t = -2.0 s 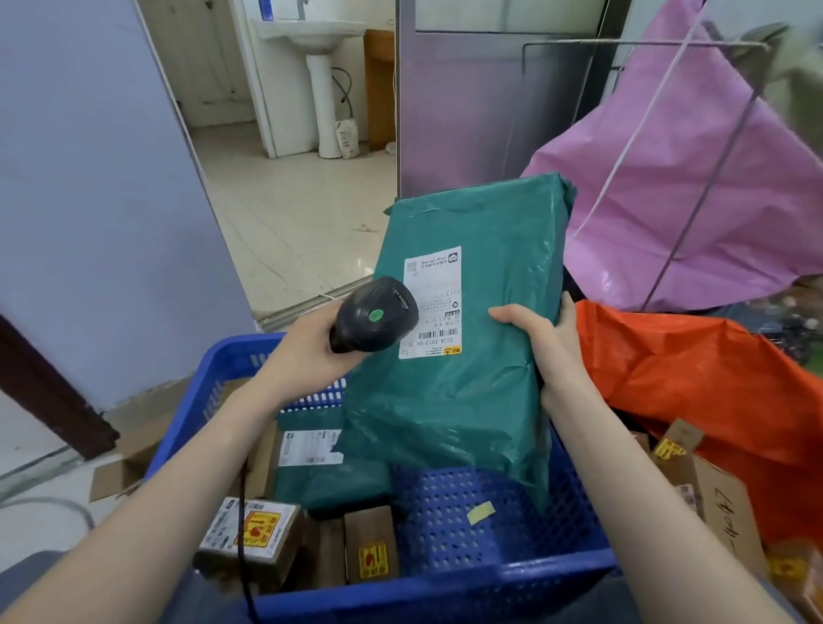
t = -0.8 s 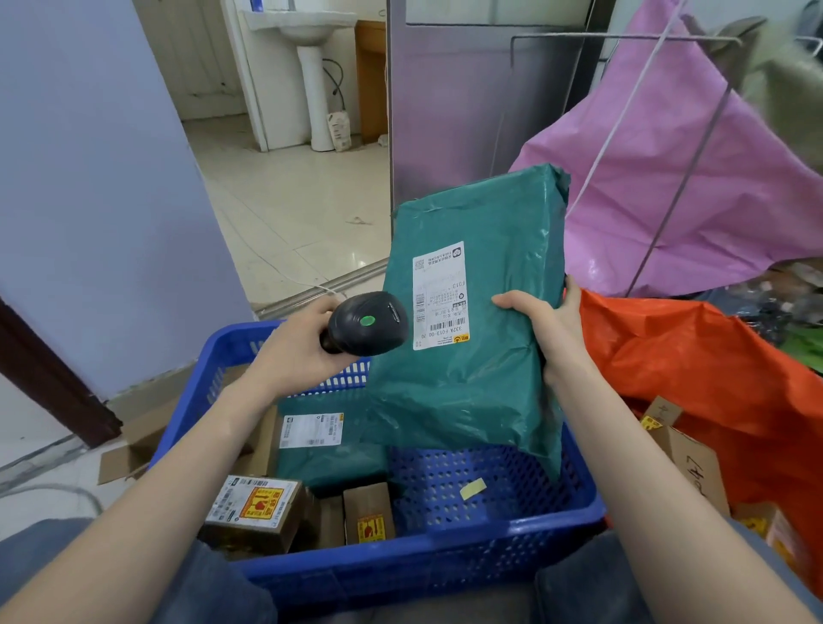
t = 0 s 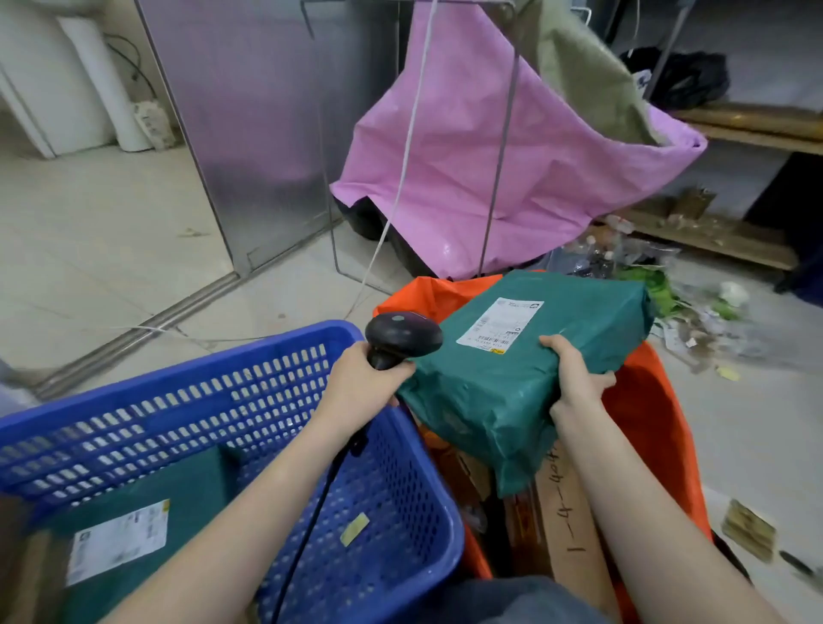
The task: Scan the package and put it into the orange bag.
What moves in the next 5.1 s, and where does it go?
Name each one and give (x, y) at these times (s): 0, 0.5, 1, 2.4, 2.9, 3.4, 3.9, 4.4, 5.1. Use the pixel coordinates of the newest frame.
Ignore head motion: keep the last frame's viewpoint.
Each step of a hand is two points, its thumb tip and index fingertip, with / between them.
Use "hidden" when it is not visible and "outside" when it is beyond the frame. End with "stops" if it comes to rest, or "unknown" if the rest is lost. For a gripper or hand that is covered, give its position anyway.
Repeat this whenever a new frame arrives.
black barcode scanner: (397, 345) (402, 371) (373, 365) (146, 476) (142, 495) (133, 512) (102, 481) (137, 455) (87, 489)
large green mailer package: (527, 358) (500, 392) (469, 395) stops
cardboard box with fragile stickers, marked 4: outside outside outside outside outside outside (63, 536) (52, 498) (67, 506)
left hand: (412, 363)/(397, 373) (414, 384)/(399, 397) (386, 383)/(373, 393) outside/(46, 584) outside/(57, 611) outside/(63, 564) (5, 490)/(42, 480) outside/(2, 487) outside/(22, 496)
right hand: (540, 332)/(594, 362) (500, 369)/(555, 400) (480, 376)/(523, 371) (121, 517)/(134, 511) (116, 533)/(121, 523) (109, 549)/(119, 547) (65, 512)/(62, 506) (101, 487)/(116, 491) (72, 534)/(73, 526)

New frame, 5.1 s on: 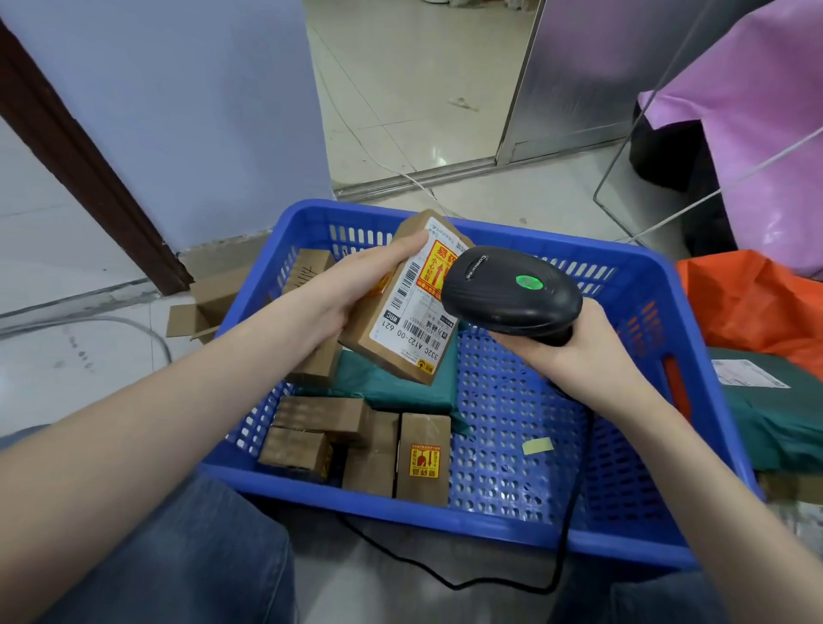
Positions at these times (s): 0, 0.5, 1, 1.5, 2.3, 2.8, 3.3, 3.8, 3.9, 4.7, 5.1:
black barcode scanner: (517, 300) (510, 308) (636, 294) outside (729, 308) (514, 289) (459, 305) (460, 307) (466, 305) (609, 265) (613, 272)
cardboard box with fragile stickers, marked 4: (409, 299) (418, 297) (453, 282) (655, 336) (792, 506) stops
long cardboard box with handwritten numbers: (306, 273) (306, 273) (306, 273) (306, 273) (306, 273) (306, 273) (309, 285) (325, 293) (335, 295) (493, 271) (481, 275)
left hand: (429, 239)/(431, 276) (435, 237)/(433, 269) (454, 239)/(458, 255) (752, 311)/(703, 311) (541, 240)/(551, 250) (344, 255)/(352, 258) (328, 303)/(308, 280) (341, 325)/(299, 273) (346, 319)/(309, 268) (469, 258)/(492, 252) (499, 252)/(498, 272)
right hand: (491, 329)/(495, 323) (489, 339)/(500, 341) (597, 308)/(601, 329) outside (672, 321)/(686, 334) (483, 307)/(497, 325) (434, 323)/(441, 336) (434, 325)/(440, 338) (440, 323)/(444, 336) (563, 275)/(566, 272) (564, 287)/(548, 277)

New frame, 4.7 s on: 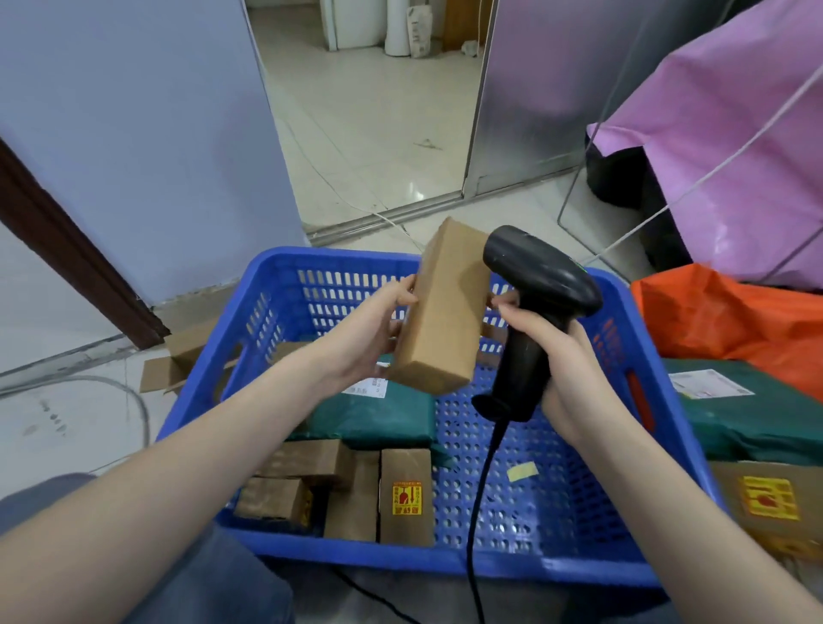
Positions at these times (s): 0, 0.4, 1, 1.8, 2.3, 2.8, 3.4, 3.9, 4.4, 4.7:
black barcode scanner: (536, 296) (541, 302) (538, 307) (539, 309) (600, 318) outside (796, 358) (525, 320) (424, 358) (405, 351)
long cardboard box with handwritten numbers: (441, 306) (430, 312) (411, 289) (423, 306) (447, 311) (659, 345) (708, 347) stops
plain cardboard box with white label: (289, 354) (289, 354) (289, 354) (289, 354) (289, 354) (289, 354) (289, 354) (289, 354) (289, 374) (293, 376)
left hand: (415, 297)/(438, 288) (441, 289)/(445, 307) (387, 249)/(425, 278) (407, 277)/(428, 277) (446, 278)/(464, 283) (693, 313)/(730, 376) (659, 305)/(672, 329) (390, 302)/(402, 302) (307, 369)/(277, 358) (318, 384)/(278, 359)
right hand: (497, 308)/(499, 305) (499, 319)/(485, 310) (500, 323)/(511, 335) (498, 329)/(518, 356) (557, 330)/(564, 335) (754, 348)/(775, 359) (729, 355)/(738, 363) (491, 337)/(493, 342) (399, 371)/(402, 382) (375, 359)/(391, 382)

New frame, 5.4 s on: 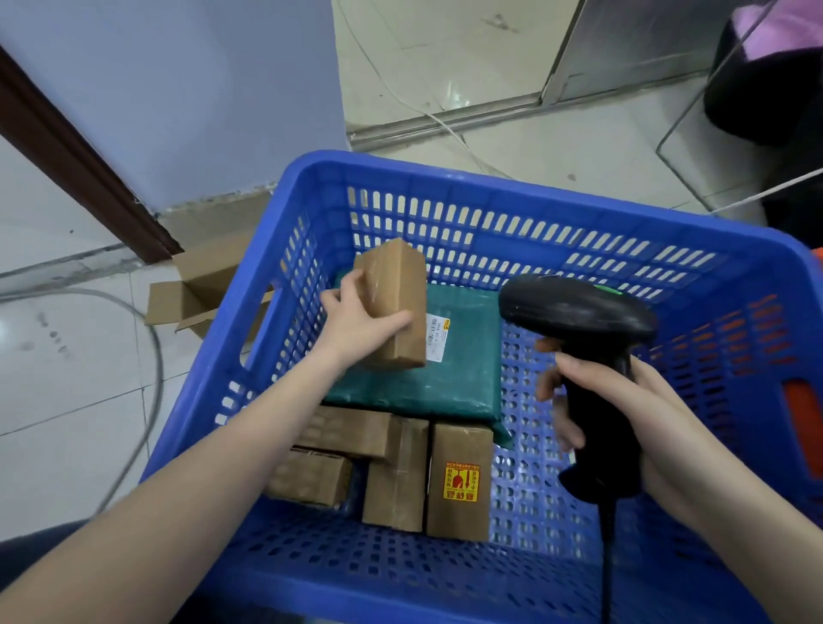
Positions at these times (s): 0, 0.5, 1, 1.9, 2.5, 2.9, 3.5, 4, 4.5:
black barcode scanner: (585, 340) outside outside outside outside outside outside outside (638, 376)
plain cardboard box with white label: (391, 304) (565, 295) (593, 267) (525, 244) (656, 253) outside outside stops
left hand: (413, 312)/(363, 270) (618, 238)/(593, 297) (669, 261)/(642, 286) (562, 199)/(570, 246) (783, 213)/(765, 254) outside outside (619, 273)/(616, 276) (414, 383)/(412, 369)
right hand: (549, 368)/(528, 359) outside/(744, 281) outside (785, 387)/outside outside outside outside outside (593, 395)/(595, 404)

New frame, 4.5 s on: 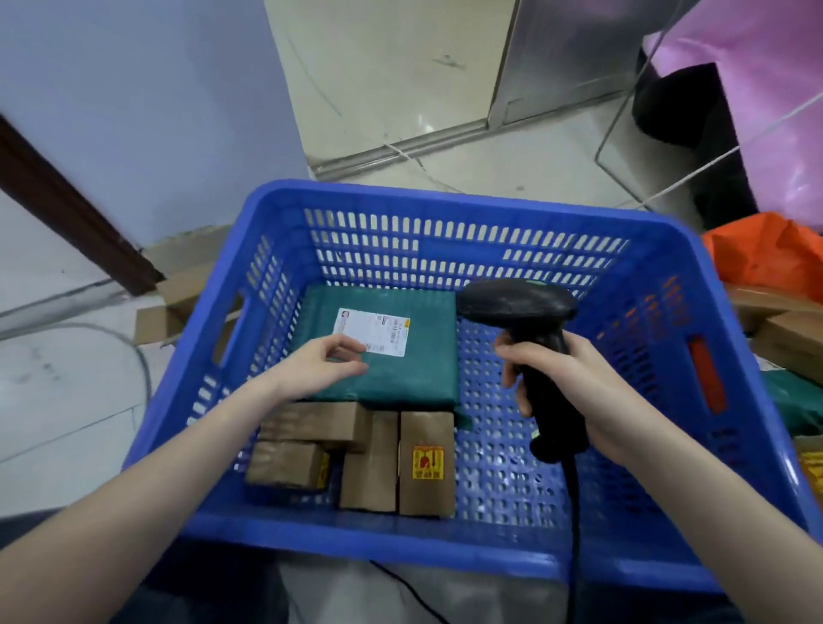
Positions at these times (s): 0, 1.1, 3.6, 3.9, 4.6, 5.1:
black barcode scanner: (525, 327) (500, 335) (599, 284) (627, 263) outside outside
long cardboard box with fragile stickers: (315, 423) (360, 376) hidden (411, 273) (757, 302) (757, 328)
left hand: (367, 365)/(368, 355) (381, 362)/(366, 325) unknown
right hand: (493, 346)/(496, 354) (470, 347)/(476, 368) (563, 331)/(627, 378) (587, 312)/(597, 346) outside outside

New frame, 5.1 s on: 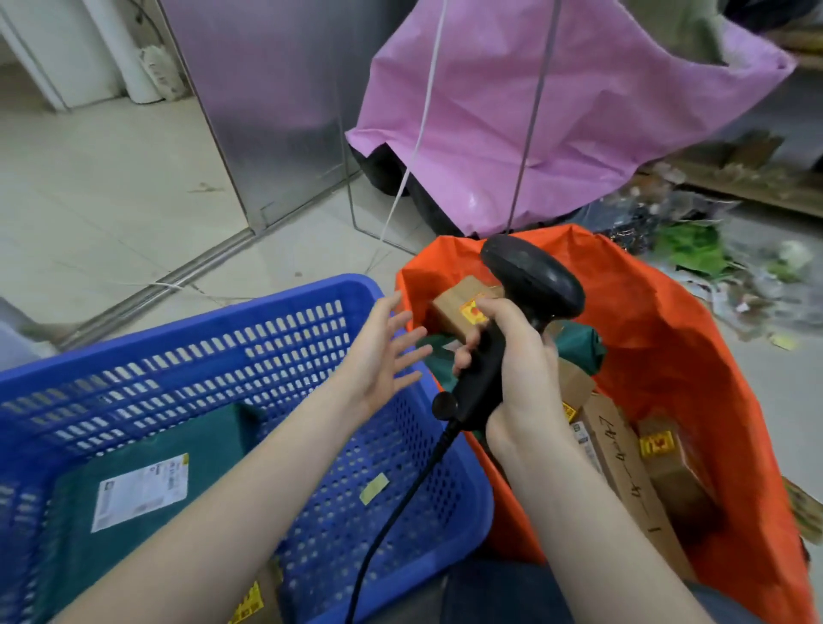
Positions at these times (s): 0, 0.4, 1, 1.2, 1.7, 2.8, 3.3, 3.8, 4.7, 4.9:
black barcode scanner: (525, 301) (367, 302) (211, 461) (214, 487) (218, 484) (193, 398) (213, 331) (199, 347) (131, 379) (180, 338)
small cardboard box with fragile stickers: (252, 601) (252, 601) (252, 601) (252, 601) (255, 595) (104, 424) (99, 355) (95, 366) (62, 387) (96, 370)
left hand: (402, 295)/(420, 312) (195, 364)/(224, 364) (163, 523)/(175, 514) (190, 548)/(198, 534) (233, 570)/(227, 535) (72, 413)/(60, 399) (54, 454)/(29, 384) (68, 410)/(101, 376) (30, 386)/(16, 365) (52, 372)/(48, 362)
right hand: (469, 301)/(484, 309) (321, 321)/(334, 327) (187, 498)/(189, 503) (176, 532)/(201, 527) (189, 518)/(204, 521) (153, 422)/(166, 436) (149, 320)/(168, 338) (130, 377)/(160, 369) (96, 418)/(147, 448) (137, 370)/(160, 390)

